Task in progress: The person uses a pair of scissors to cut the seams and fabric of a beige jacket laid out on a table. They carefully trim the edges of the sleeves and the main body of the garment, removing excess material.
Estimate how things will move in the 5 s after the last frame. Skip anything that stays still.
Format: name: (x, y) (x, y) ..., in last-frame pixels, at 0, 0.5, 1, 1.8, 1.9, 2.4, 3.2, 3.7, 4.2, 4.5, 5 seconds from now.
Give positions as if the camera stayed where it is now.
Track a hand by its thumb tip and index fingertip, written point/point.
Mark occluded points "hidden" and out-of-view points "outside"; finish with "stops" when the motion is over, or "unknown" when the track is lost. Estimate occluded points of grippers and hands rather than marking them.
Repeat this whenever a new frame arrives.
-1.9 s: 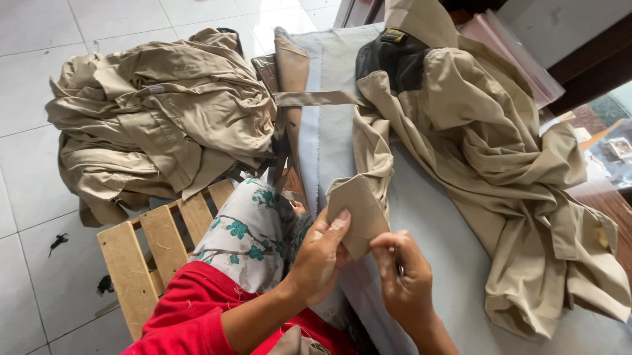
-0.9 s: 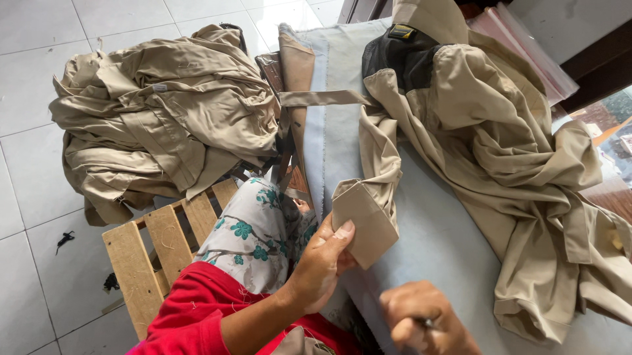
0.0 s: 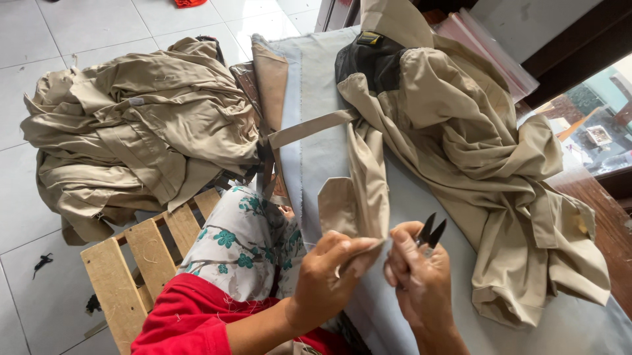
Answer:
small black thread scissors: (430, 235) (376, 241) (374, 242) (411, 229) (421, 225) (423, 223) (400, 266) (427, 237) (392, 261) (385, 246) (383, 247)
left hand: (368, 258)/(371, 245) (341, 247)/(349, 237) (346, 249)/(355, 241) (384, 293)/(385, 258) (380, 303)/(381, 251) (298, 205)/(338, 197) (346, 248)/(357, 231) (321, 228)/(336, 214) (338, 245)/(339, 226) (328, 234)/(331, 214) (331, 237)/(334, 217)
right hand: (398, 237)/(395, 244) (375, 258)/(367, 258) (375, 258)/(362, 260) (393, 244)/(394, 249) (403, 240)/(403, 241) (401, 229)/(392, 219) (375, 251)/(373, 244) (404, 242)/(391, 258) (373, 254)/(373, 269) (377, 252)/(368, 249) (372, 252)/(371, 256)

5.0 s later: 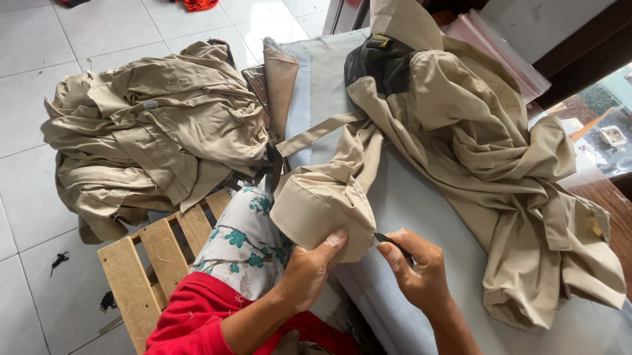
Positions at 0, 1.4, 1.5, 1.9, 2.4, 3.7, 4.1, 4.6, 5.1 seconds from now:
beige jacket: (471, 163) (472, 159) (476, 161) (480, 154) (479, 158) (479, 155) (472, 152) stops
small black thread scissors: (394, 247) (461, 226) (457, 223) (529, 221) (544, 223) (424, 235) (410, 249) (393, 240) (390, 230)
left hand: (342, 236)/(345, 216) (350, 233)/(352, 234) (337, 152)/(323, 124) (359, 167)/(359, 161) (388, 211)/(385, 221) (380, 230)/(369, 244) (370, 222)/(370, 233) (372, 223)/(371, 235) (374, 226)/(378, 235)
right hand: (383, 251)/(382, 255) (435, 233)/(434, 236) (439, 233)/(437, 238) (519, 223)/(521, 218) (535, 228)/(547, 220) (400, 249)/(397, 255) (399, 254)/(392, 252) (383, 247)/(381, 242) (392, 240)/(381, 245)

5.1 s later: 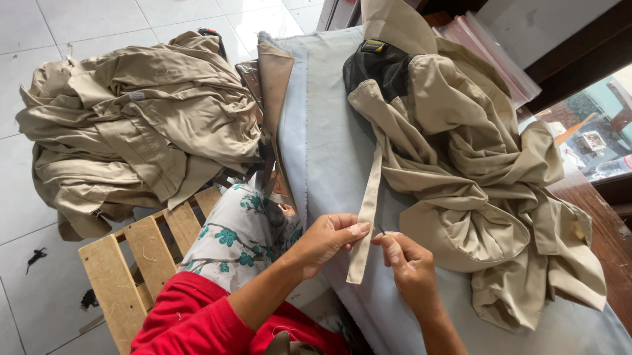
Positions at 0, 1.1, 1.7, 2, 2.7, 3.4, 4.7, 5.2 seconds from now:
beige jacket: (470, 162) (485, 159) (505, 134) (597, 126) (512, 140) (485, 132) (477, 123) (442, 202)
small black thread scissors: (384, 236) (474, 239) (612, 256) outside outside hidden (576, 233) outside
left hand: (370, 232)/(373, 241) (416, 139)/(413, 67) (487, 46)/(498, 25) unknown
right hand: (386, 246)/(375, 251) (450, 240)/(448, 226) (556, 231)/(560, 224) outside (626, 279)/outside outside/(631, 219) (569, 244)/(577, 231) outside

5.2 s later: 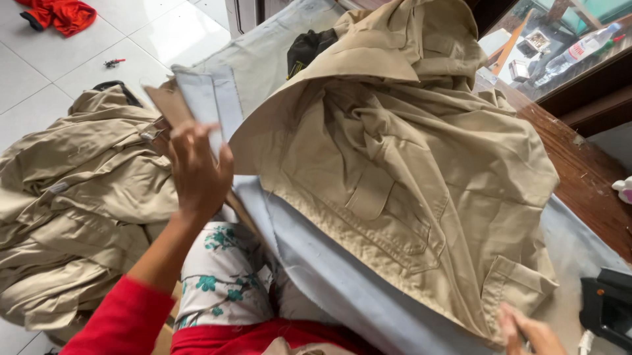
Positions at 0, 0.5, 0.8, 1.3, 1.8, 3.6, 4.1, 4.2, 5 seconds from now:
beige jacket: (405, 168) (407, 172) (399, 179) (382, 174) (388, 173) (358, 119) (395, 128) (370, 138) (348, 154)
small black thread scissors: (523, 338) (532, 322) (543, 334) (550, 204) (584, 266) (480, 221) hidden hidden hidden
light blue table cloth: (341, 276) (337, 294) outside stops
left hand: (224, 149)/(213, 133) (206, 146)/(195, 153) (180, 163)/(172, 165) (328, 153)/(328, 151) (348, 132)/(347, 111) (373, 207)/(365, 213) (328, 298)/(345, 294) (423, 340)/(443, 338) (356, 169)/(358, 155)
right hand: (507, 330)/(500, 306) (523, 315)/(538, 313) (529, 323)/(540, 324) (531, 202)/(527, 214) (619, 249)/outside (456, 234)/(493, 216) outside outside (477, 191)/(484, 194)

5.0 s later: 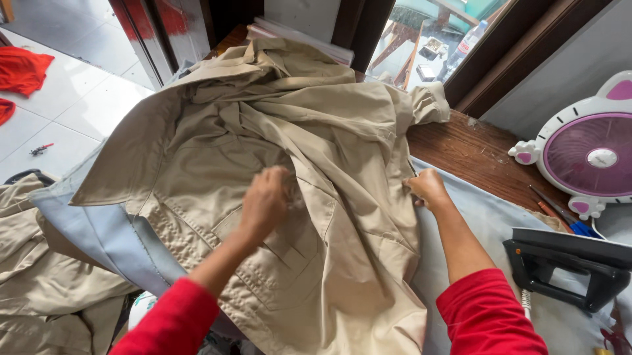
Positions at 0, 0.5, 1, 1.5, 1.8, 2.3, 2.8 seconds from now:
beige jacket: (281, 182) (295, 180) (305, 161) (310, 170) (309, 163) (308, 186) (308, 186)
small black thread scissors: hidden hidden hidden (495, 337) (480, 312) (468, 294) (455, 342)
left hand: (286, 194)/(284, 181) (272, 144)/(267, 146) (268, 147)/(255, 126) (232, 265)/(245, 223) (195, 223)/(226, 216) (301, 232)/(305, 230) (356, 222)/(346, 189)
right hand: (402, 186)/(410, 187) (489, 148)/(492, 146) (588, 146)/(590, 148) (476, 341)/(476, 315) (477, 303)/(475, 300) (451, 296)/(445, 283) outside/(441, 329)

